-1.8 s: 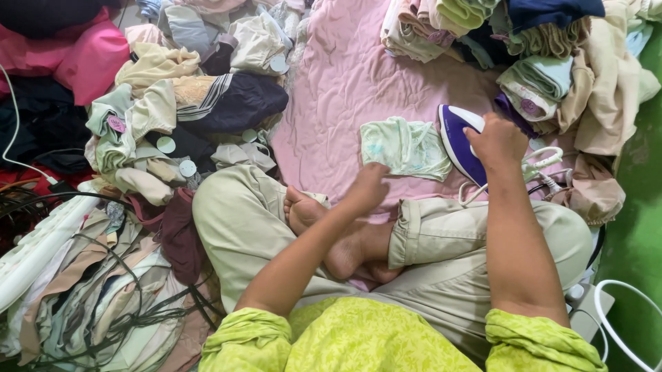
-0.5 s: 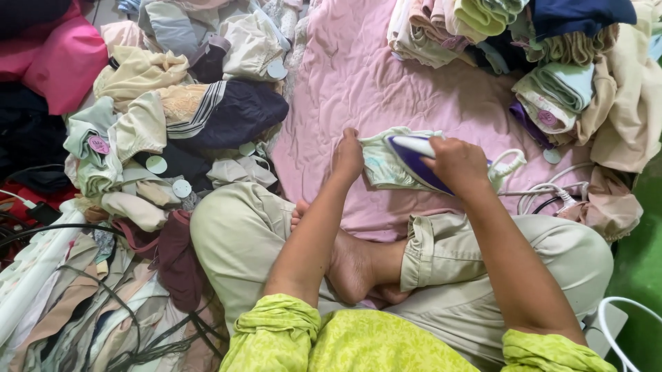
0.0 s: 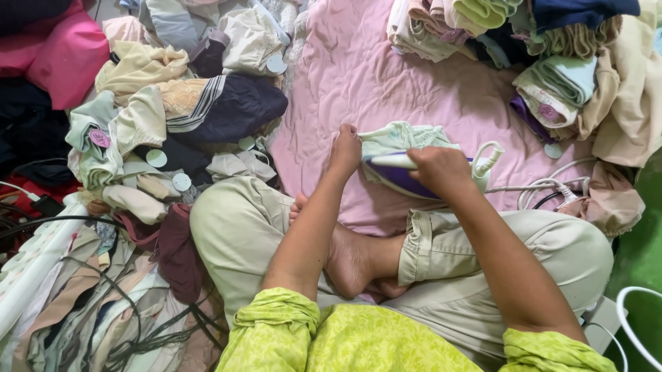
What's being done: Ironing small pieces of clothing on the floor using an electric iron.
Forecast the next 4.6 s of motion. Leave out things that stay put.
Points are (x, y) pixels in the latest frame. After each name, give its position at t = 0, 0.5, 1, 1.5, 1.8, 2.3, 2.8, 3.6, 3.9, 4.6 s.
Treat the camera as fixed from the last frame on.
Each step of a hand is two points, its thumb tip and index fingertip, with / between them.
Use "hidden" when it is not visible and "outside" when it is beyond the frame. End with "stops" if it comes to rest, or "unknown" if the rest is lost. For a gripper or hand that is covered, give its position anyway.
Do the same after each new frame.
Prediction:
purple and white electric iron: (414, 174) (445, 158) (502, 146) (507, 153) (507, 150) (508, 150) (505, 151) (438, 166) (436, 175) (441, 167)
mint green patterned underwear: (401, 145) (395, 156) (406, 148) (434, 150) (434, 149) (439, 157) (409, 159) (393, 166) (400, 153) (396, 159)
left hand: (357, 139)/(352, 132) (357, 141)/(354, 134) (373, 158)/(359, 155) (426, 161)/(419, 146) (457, 187)/(442, 169) (433, 168)/(420, 155) (395, 158)/(384, 134) (369, 155)/(371, 154) (374, 151)/(373, 156) (368, 155)/(373, 162)
right hand: (411, 172)/(417, 157) (445, 154)/(457, 140) (506, 135)/(526, 126) (509, 136)/(531, 129) (509, 136)/(529, 129) (509, 137)/(529, 131) (508, 137)/(529, 130) (431, 159)/(433, 139) (435, 175)/(429, 158) (443, 167)/(437, 151)

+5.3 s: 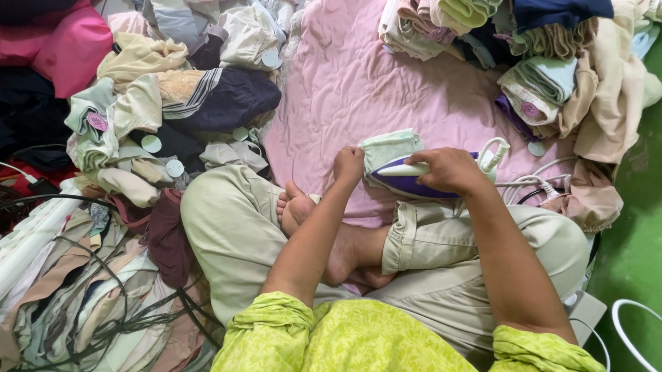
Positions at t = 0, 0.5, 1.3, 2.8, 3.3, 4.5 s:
purple and white electric iron: (422, 176) (432, 164) (474, 149) (440, 163) (439, 165) (434, 167)
left hand: (358, 151)/(362, 158) (359, 152)/(361, 156) (380, 153)/(372, 154) (375, 175)/(371, 177) (374, 175)/(370, 175) (370, 152)/(368, 155)
right hand: (421, 180)/(412, 164) (432, 159)/(428, 143) (475, 139)/(487, 121) (439, 155)/(436, 140) (438, 170)/(430, 153) (432, 180)/(419, 164)

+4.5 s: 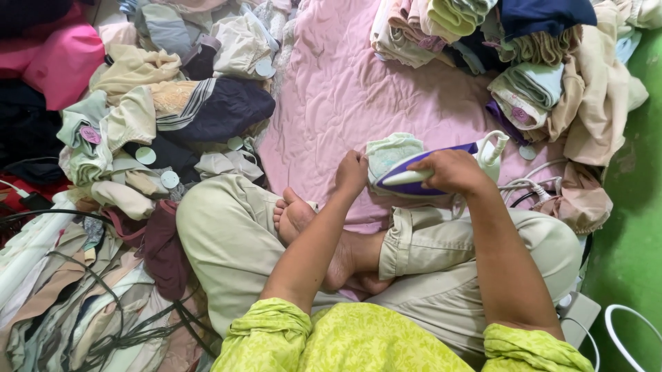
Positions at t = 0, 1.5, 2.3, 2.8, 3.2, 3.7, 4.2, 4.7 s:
purple and white electric iron: (427, 173) (431, 169) (457, 156) (452, 157) (450, 164) (454, 163) (494, 150) (487, 153)
mint green patterned underwear: (392, 157) (386, 163) (401, 161) (493, 52) (516, 19) (536, 4) stops
navy underwear with striped waistband: (228, 106) (228, 106) (228, 106) (228, 106) (228, 106) (228, 106) (228, 106) (218, 97)
left hand: (363, 158)/(362, 162) (368, 165)/(363, 167) (387, 171)/(385, 164) (501, 31)/(492, 26) (506, 17)/(486, 24) (444, 145)/(445, 136) (225, 178)/(223, 165) (216, 123)/(201, 105)
right hand: (425, 185)/(412, 170) (430, 176)/(424, 158) (466, 148)/(468, 130) (460, 149)/(469, 131) (451, 152)/(460, 135) (457, 154)/(469, 144) (490, 143)/(500, 131) (278, 120)/(284, 111)

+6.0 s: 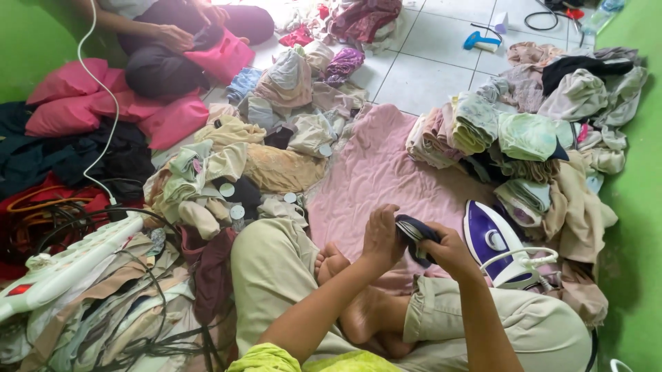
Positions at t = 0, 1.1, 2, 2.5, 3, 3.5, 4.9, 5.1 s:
navy underwear with striped waistband: (416, 236) (402, 226) (403, 217) (407, 211) (412, 214) (403, 253) (601, 104) (601, 104)
left hand: (408, 238)/(398, 207) (356, 235)/(362, 233) (352, 219)/(350, 219) (346, 201)/(350, 201) (352, 203)/(347, 199) (397, 251)/(403, 241) (299, 184)/(297, 184) (299, 189)/(300, 185)
right hand: (419, 248)/(413, 233) (454, 265)/(451, 249) (451, 234)/(460, 224) (472, 219)/(483, 216) (487, 218)/(475, 233) (420, 259)/(418, 246) (385, 257)/(391, 243) (385, 259)/(391, 244)

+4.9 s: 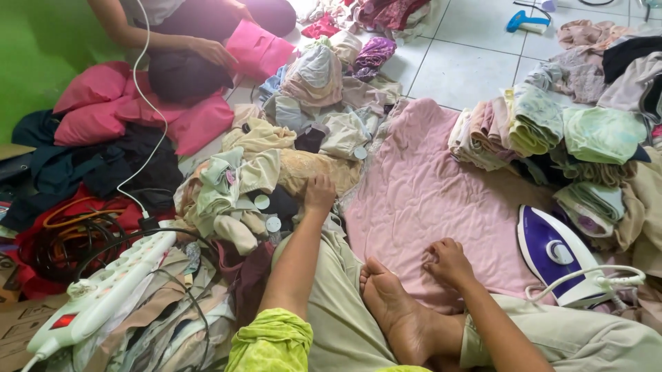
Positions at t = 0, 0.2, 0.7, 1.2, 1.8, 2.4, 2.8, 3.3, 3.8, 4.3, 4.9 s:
beige lace underwear: (316, 172) (316, 172) (316, 172) (316, 172) (319, 172) (449, 269) (495, 290) (511, 193) (461, 236) (461, 220) (454, 238)
left hand: (329, 188)/(327, 188) (329, 193)/(329, 188) (323, 194)/(322, 190) (330, 199)/(332, 191) (327, 168)/(326, 171) (465, 256)/(469, 236) (451, 284)/(450, 269) (430, 203)/(442, 187) (416, 290)/(411, 284) (401, 248)/(390, 239) (398, 269)/(384, 260)
right hand: (424, 269)/(430, 253) (424, 271)/(430, 254) (430, 275)/(436, 267) (434, 273)/(437, 259) (435, 274)/(438, 261) (453, 261)/(461, 238) (534, 279)/(538, 268) (577, 218)/(584, 201) (502, 258)/(501, 263) (505, 250)/(511, 242) (504, 271)/(499, 257)

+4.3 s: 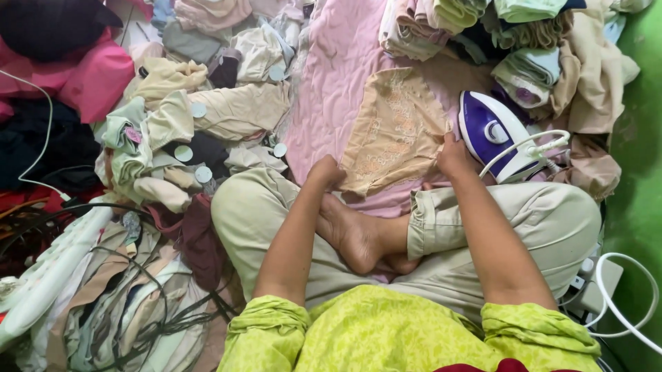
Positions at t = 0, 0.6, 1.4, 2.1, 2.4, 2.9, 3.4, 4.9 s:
purple and white electric iron: (496, 135) (496, 135) (496, 135) (479, 150) (478, 145) (472, 137) (386, 156) (396, 142)
beige lace underwear: (395, 131) (393, 151) (384, 152) (385, 147) (387, 148) (388, 146) (381, 142) (378, 160)
left hand: (344, 175)/(334, 168) (348, 195)/(335, 191) (345, 209)/(341, 194) (345, 199)/(344, 200) (347, 201)/(346, 203) (351, 193)/(350, 192) stops
right hand: (440, 150)/(446, 141) (443, 171)/(438, 159) (422, 200)/(420, 188) (470, 133)/(488, 111) (473, 129)/(482, 113) (475, 132)/(492, 113) (376, 145)/(388, 134) (383, 129)/(400, 112)

